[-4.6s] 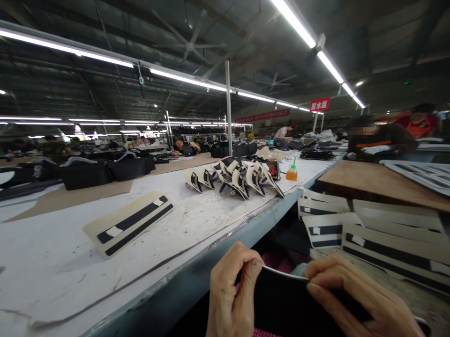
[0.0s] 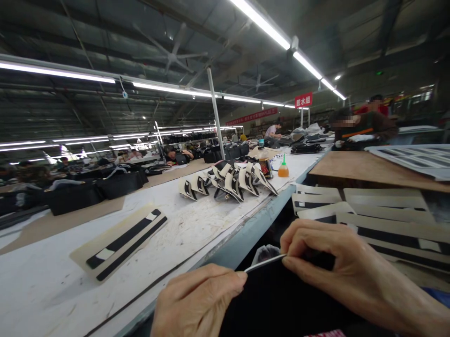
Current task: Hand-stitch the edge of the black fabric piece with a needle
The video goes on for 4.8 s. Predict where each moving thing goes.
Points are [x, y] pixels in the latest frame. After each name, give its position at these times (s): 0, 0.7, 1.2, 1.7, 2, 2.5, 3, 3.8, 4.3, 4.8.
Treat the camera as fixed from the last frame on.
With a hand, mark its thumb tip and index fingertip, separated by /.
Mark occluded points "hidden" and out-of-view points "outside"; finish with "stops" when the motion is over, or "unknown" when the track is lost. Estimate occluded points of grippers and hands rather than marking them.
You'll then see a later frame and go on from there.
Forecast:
black fabric piece with cream backing: [281, 298] [278, 288] [280, 290] [254, 258] [255, 264] [280, 284] [289, 285] [289, 288] [276, 267] [270, 280]
right hand: [285, 253]/[302, 272] [288, 245]/[302, 270] [282, 249]/[287, 270] [281, 255]/[255, 251] [283, 245]/[277, 233] [287, 238]/[290, 242] [287, 237]/[295, 243] [289, 248]/[297, 256] [276, 230]/[274, 233] [284, 267]/[270, 243]

